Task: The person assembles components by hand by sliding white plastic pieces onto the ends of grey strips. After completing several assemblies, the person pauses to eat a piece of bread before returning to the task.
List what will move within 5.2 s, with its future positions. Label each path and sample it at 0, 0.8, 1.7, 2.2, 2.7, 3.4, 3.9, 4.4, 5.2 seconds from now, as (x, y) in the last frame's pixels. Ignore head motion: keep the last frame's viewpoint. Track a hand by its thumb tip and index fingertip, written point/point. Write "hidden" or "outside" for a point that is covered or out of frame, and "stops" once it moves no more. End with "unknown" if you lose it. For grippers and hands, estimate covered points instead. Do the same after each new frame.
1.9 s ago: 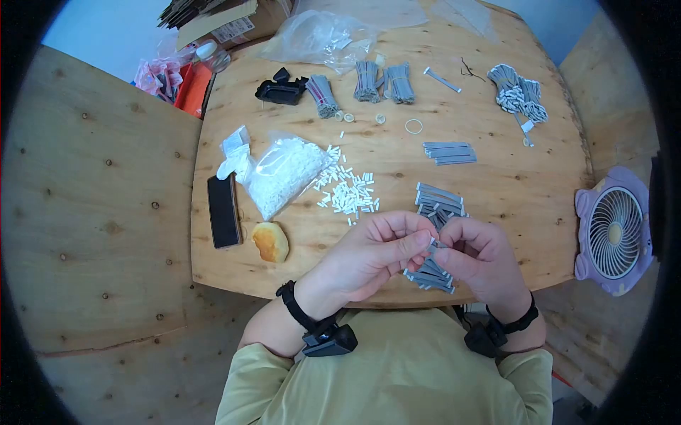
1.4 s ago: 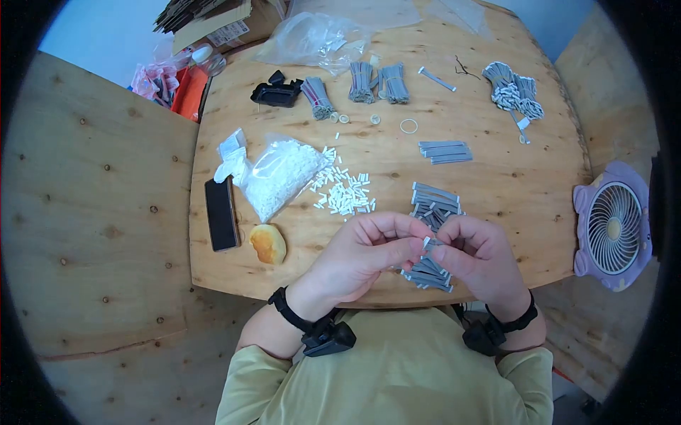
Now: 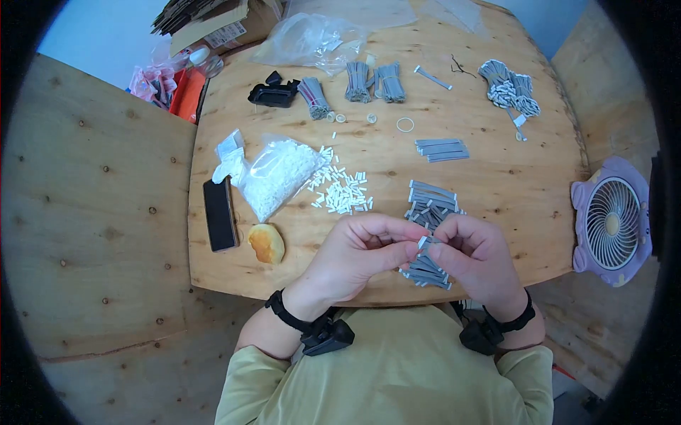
grey fabric strip: (431, 241) (431, 239) (426, 242) (426, 244) (423, 249) (425, 252) (423, 258) (417, 249) (440, 222)
small white plastic piece: (422, 242) (424, 239) (417, 247) (419, 241) (418, 245) (422, 248) (420, 253) (451, 244) hidden
left hand: (414, 249)/(425, 232) (416, 251)/(424, 234) (413, 242)/(419, 236) (411, 242)/(419, 234) (408, 244)/(417, 236) (413, 249)/(420, 241) (412, 259)/(422, 245) (389, 253)/(389, 250) (348, 228)/(339, 219)
right hand: (433, 250)/(437, 250) (435, 249)/(433, 249) (435, 250)/(435, 248) (437, 249)/(438, 247) (432, 254)/(437, 251) (434, 255)/(442, 253) (431, 257)/(436, 258) (427, 250)/(429, 248) (442, 231)/(444, 227)

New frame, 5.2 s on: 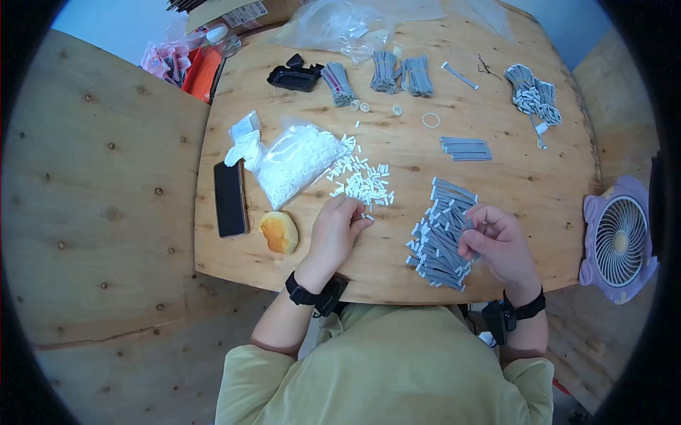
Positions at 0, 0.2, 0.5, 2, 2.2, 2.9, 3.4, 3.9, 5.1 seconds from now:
grey fabric strip: (468, 224) (464, 223) (459, 225) (456, 240) (457, 240) (456, 240) (458, 235) (459, 243) (459, 241)
small white plastic piece: hidden (363, 213) (388, 213) hidden hidden hidden (453, 232) (455, 241) (452, 240)
left hand: (368, 222)/(359, 212) (362, 218)/(355, 211) (383, 215)/(385, 209) (445, 233)/(448, 232) (443, 230)/(447, 231) (440, 226)/(449, 229) (443, 229)/(454, 224) (443, 237)/(455, 233) (442, 250)/(450, 233)
right hand: (469, 233)/(471, 229) (464, 232)/(464, 229) (461, 236)/(461, 231) (460, 252)/(457, 246) (460, 253)/(456, 243) (460, 254)/(457, 239) (466, 244)/(463, 244) (463, 251)/(464, 251) (462, 249)/(462, 250)

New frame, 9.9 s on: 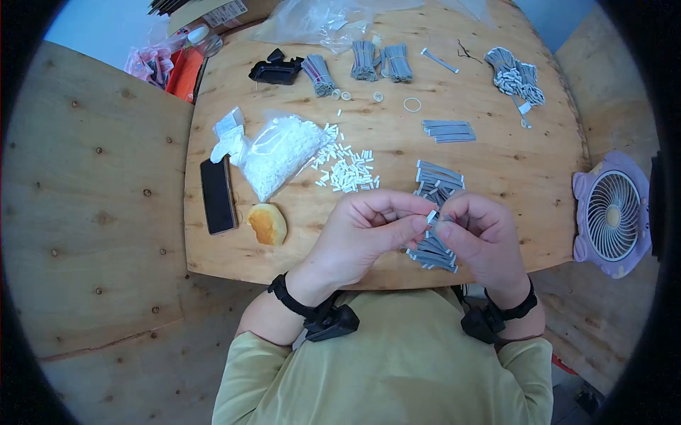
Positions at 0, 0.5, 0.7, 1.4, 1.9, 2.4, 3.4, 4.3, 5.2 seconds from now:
small white plastic piece: (432, 216) (428, 215) (427, 216) (424, 217) (423, 214) (425, 213) (424, 217) (424, 214) (415, 209)
left hand: (419, 225)/(429, 209) (415, 224)/(425, 207) (414, 225)/(425, 208) (413, 228)/(422, 210) (414, 227)/(422, 207) (415, 224)/(422, 208) (414, 228)/(422, 211) (413, 225)/(421, 208) (407, 217)/(413, 200)
right hand: (443, 228)/(440, 226) (440, 228)/(440, 226) (437, 228)/(438, 226) (433, 225)/(437, 227) (431, 223)/(433, 223) (432, 224)/(433, 226) (432, 227)/(434, 229) (430, 223)/(430, 223) (433, 231)/(431, 221)

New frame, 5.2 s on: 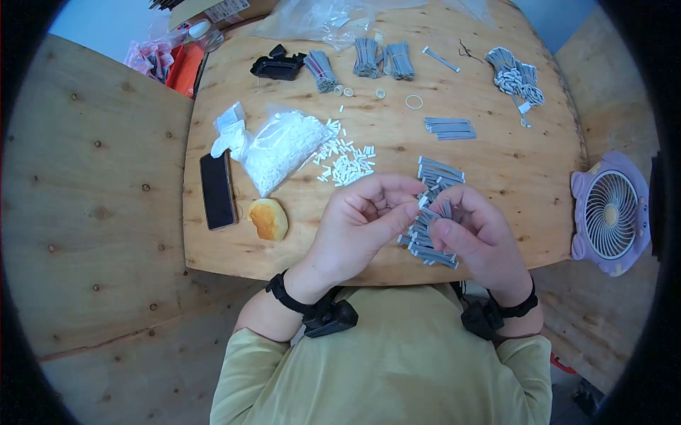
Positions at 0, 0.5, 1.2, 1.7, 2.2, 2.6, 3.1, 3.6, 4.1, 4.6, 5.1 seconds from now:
grey fabric strip: (436, 217) (434, 218) (438, 211) (458, 192) (474, 189) (474, 187) (451, 213) stops
small white plastic piece: hidden hidden hidden hidden (372, 181) (385, 179) (410, 194) (446, 216) stops
left hand: (414, 209)/(420, 193) (418, 209)/(424, 205) (418, 203)/(427, 198) (387, 173)/(391, 171) (377, 190)/(372, 178) (390, 190)/(386, 179) (431, 201)/(433, 196) (439, 204)/(441, 206) (441, 219)/(448, 206) stops
right hand: (439, 224)/(437, 214) (443, 225)/(435, 218) (445, 214)/(440, 218) (461, 199)/(461, 202) (478, 192)/(478, 196) (474, 193)/(475, 196) (455, 219)/(458, 219) (451, 224)/(456, 224) (456, 223)/(459, 224) stops

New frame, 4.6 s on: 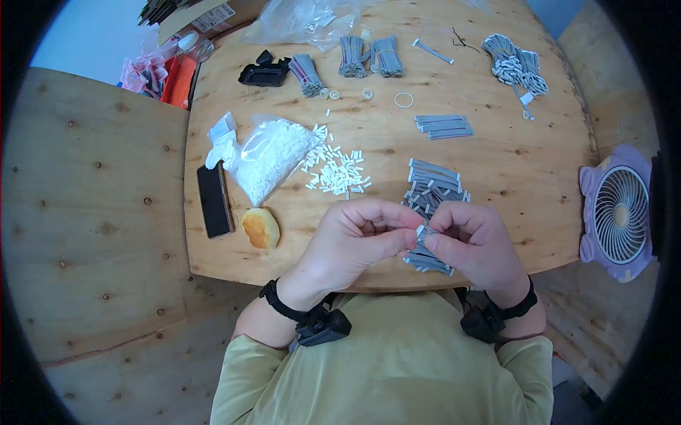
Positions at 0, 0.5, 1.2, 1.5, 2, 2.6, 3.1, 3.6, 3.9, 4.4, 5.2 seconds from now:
grey fabric strip: (428, 233) (430, 231) (427, 232) (427, 234) (426, 234) (420, 231) (415, 239) (416, 241) (416, 242) (416, 245) (417, 213)
small white plastic piece: (420, 231) (420, 232) (419, 231) (419, 235) (418, 234) (411, 230) (411, 235) (411, 237) (413, 238) (413, 241) (394, 208)
left hand: (412, 239)/(420, 220) (410, 239)/(420, 222) (409, 240)/(416, 222) (411, 244)/(418, 225) (409, 244)/(418, 228) (403, 239)/(409, 220) (397, 240)/(410, 224) (398, 242)/(409, 226) (400, 242)/(411, 228) (403, 247)/(411, 232) (392, 201)/(392, 201)
right hand: (429, 239)/(432, 241) (432, 238)/(432, 239) (428, 241)/(428, 241) (429, 244)/(431, 245) (427, 245)/(426, 245) (431, 235)/(432, 233) (425, 243)/(431, 244) (423, 246)/(431, 246) (424, 247)/(431, 245) (424, 244)/(429, 247) (443, 227)/(441, 213)

